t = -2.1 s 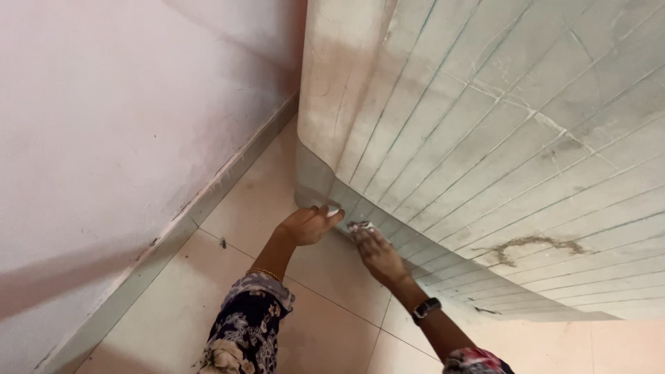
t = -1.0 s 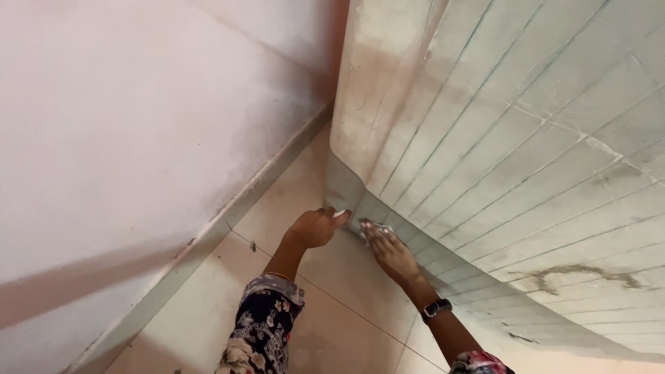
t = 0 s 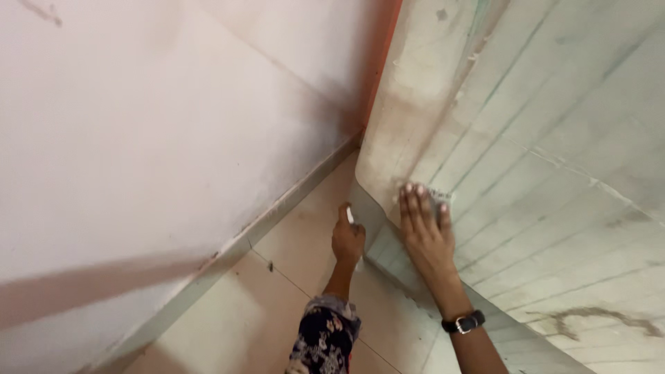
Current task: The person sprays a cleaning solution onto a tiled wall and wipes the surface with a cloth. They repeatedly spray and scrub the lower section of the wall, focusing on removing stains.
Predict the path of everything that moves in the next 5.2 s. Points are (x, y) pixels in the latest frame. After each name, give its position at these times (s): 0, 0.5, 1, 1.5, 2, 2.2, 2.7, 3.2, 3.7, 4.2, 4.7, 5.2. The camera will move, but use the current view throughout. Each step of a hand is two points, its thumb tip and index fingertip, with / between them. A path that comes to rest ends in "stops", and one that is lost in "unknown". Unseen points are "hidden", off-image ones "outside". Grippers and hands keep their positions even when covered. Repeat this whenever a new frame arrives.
small clear spray bottle with white nozzle: (353, 231) (345, 241) (345, 235) (342, 211) (435, 179) (424, 171) (423, 174) (404, 176) (397, 180) (390, 191) (395, 186) (427, 198)
crumpled grey-white cloth: (424, 196) (379, 218) (367, 242) (383, 150) (410, 260) (421, 243) (428, 234) (429, 187) (431, 130) (450, 59) (446, 156) (420, 241)
left hand: (357, 227)/(345, 205) (348, 242)/(338, 223) (352, 225)/(336, 208) (337, 183)/(316, 171) (462, 156)/(460, 123) (445, 152)/(443, 121) (437, 162)/(434, 131) (423, 157)/(415, 127) (415, 157)/(402, 128) (406, 163)/(397, 137) (421, 160)/(412, 126) (456, 177)/(454, 142)
right hand: (410, 221)/(407, 196) (377, 242)/(371, 215) (377, 265)/(359, 242) (384, 183)/(378, 161) (391, 284)/(388, 266) (401, 264)/(400, 243) (404, 254)/(403, 233) outside (418, 174)/(407, 142) (423, 107)/(427, 63) (418, 188)/(427, 151) (403, 261)/(399, 241)

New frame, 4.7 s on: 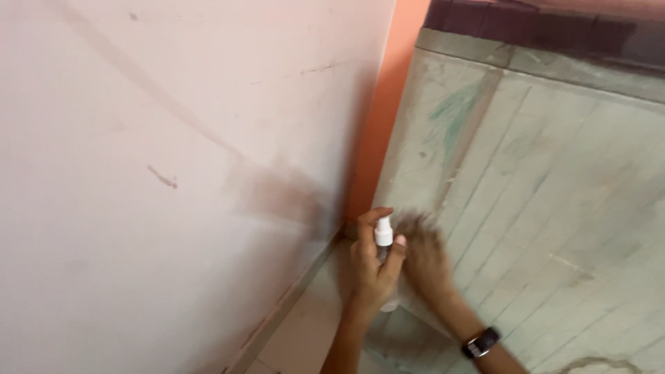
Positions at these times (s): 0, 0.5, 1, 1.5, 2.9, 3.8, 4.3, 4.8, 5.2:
small clear spray bottle with white nozzle: (384, 260) (412, 266) (409, 276) (602, 215) (596, 232) (344, 258) (319, 250) (331, 248) (318, 316)
crumpled grey-white cloth: (418, 222) (411, 300) outside outside hidden outside (506, 14) (366, 283) (385, 244)
left hand: (401, 236)/(389, 210) (431, 245)/(423, 219) (426, 257)/(418, 234) (624, 192)/(663, 155) (624, 204)/(637, 164) (347, 221)/(321, 195) (318, 212)/(289, 189) (346, 215)/(328, 188) (325, 292)/(314, 272)
right hand: (400, 253)/(402, 220) (400, 323)/(392, 304) (580, 150)/(621, 87) outside unknown

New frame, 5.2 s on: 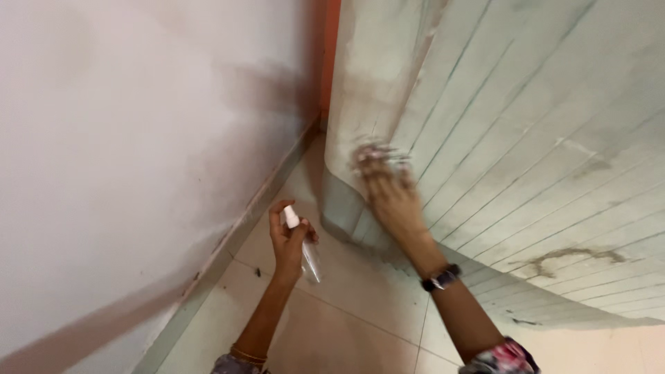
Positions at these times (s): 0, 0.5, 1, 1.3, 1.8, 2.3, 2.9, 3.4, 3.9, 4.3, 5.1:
small clear spray bottle with white nozzle: (303, 245) (331, 259) (343, 263) (330, 274) (332, 233) (395, 287) (483, 305) (523, 323) (525, 324) (483, 307) (422, 274)
crumpled grey-white cloth: (380, 160) (375, 246) (405, 277) (372, 261) (396, 267) (407, 274) (516, 315) (573, 335) (563, 330) (538, 328) (528, 317)
left hand: (309, 220)/(295, 200) (332, 242)/(325, 226) (347, 248)/(341, 232) (335, 256)/(328, 240) (333, 239)/(338, 220) (401, 291)/(402, 274) (495, 312)/(516, 306) (540, 332)/(550, 332) (547, 334)/(557, 335) (507, 317)/(521, 319) (440, 278)/(462, 275)
right hand: (375, 192)/(367, 168) (388, 263)/(376, 252) (405, 278)/(400, 273) (381, 259)/(379, 251) (413, 266)/(408, 260) (410, 269)/(409, 266) (516, 312)/(514, 304) (575, 340)/(580, 334) (569, 334)/(571, 325) (540, 329)/(546, 321) (436, 273)/(436, 266)

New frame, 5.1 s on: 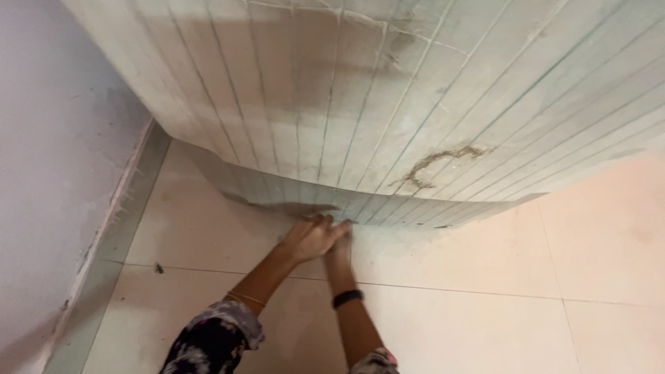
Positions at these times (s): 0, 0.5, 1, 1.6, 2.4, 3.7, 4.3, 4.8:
small clear spray bottle with white nozzle: (315, 231) (307, 209) (296, 212) (309, 206) (304, 213) stops
crumpled grey-white cloth: (431, 238) (425, 233) (395, 231) (359, 228) (328, 232) (347, 238) stops
left hand: (334, 229)/(352, 220) (320, 208)/(339, 195) (319, 212)/(341, 196) (325, 210)/(346, 193) (325, 212)/(344, 198) stops
right hand: (344, 223)/(344, 216) (441, 222)/(430, 218) (301, 209)/(290, 208) (375, 225)/(369, 214) (333, 236)/(335, 226) (354, 230)/(358, 225) stops

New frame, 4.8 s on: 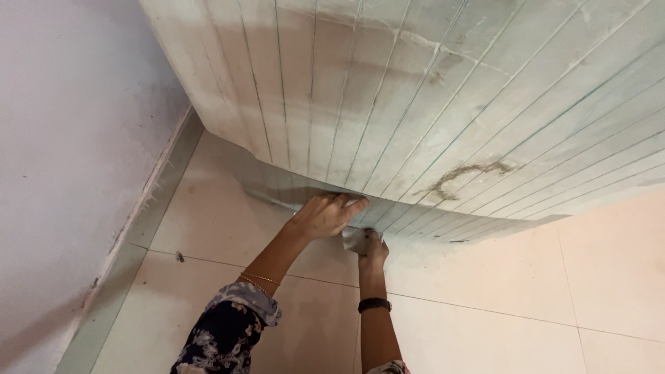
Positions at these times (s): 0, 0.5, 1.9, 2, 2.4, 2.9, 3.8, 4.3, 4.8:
small clear spray bottle with white nozzle: (327, 209) (330, 207) (337, 252) (336, 253) (348, 243) (353, 235) (339, 235) stops
crumpled grey-white cloth: (359, 239) (378, 242) (373, 237) (373, 238) (371, 245) (370, 255) (371, 230) stops
left hand: (344, 210)/(364, 198) (343, 212)/(364, 199) (348, 258)/(360, 234) (346, 259)/(358, 235) (351, 246)/(370, 228) (363, 235)/(369, 219) (348, 228)/(364, 217) (352, 229)/(368, 217) (354, 230)/(367, 219)
right hand: (369, 229)/(372, 225) (382, 244)/(382, 239) (383, 236)/(380, 226) (390, 237)/(387, 231) (371, 243)/(372, 242) (377, 250)/(372, 245) (372, 226)/(372, 224) stops

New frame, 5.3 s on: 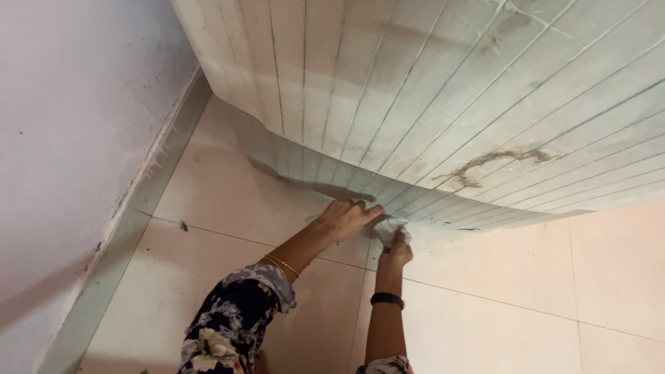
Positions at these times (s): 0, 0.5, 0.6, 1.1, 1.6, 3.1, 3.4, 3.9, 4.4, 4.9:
small clear spray bottle with white nozzle: (343, 218) (357, 223) (360, 223) (424, 242) (435, 241) (313, 214) (283, 211) (250, 194) (259, 196) (372, 229)
crumpled grey-white cloth: (390, 231) (395, 229) (431, 233) (434, 273) (484, 259) (406, 244) (394, 243) (333, 208) (414, 242) (392, 225)
left hand: (358, 218)/(375, 208) (369, 223)/(388, 217) (370, 225)/(390, 215) (444, 258)/(463, 250) (461, 249)/(466, 244) (334, 217)/(345, 210) (304, 210)/(314, 201) (264, 195)/(278, 174) (274, 197)/(291, 182) (384, 234)/(403, 228)
right hand: (400, 230)/(399, 227) (396, 225)/(395, 218) (427, 228)/(428, 220) (445, 258)/(441, 252) (477, 262)/(485, 249) (408, 249)/(413, 238) (397, 246)/(402, 236) (347, 209)/(346, 204) (415, 220)/(413, 218) (405, 223)/(396, 217)

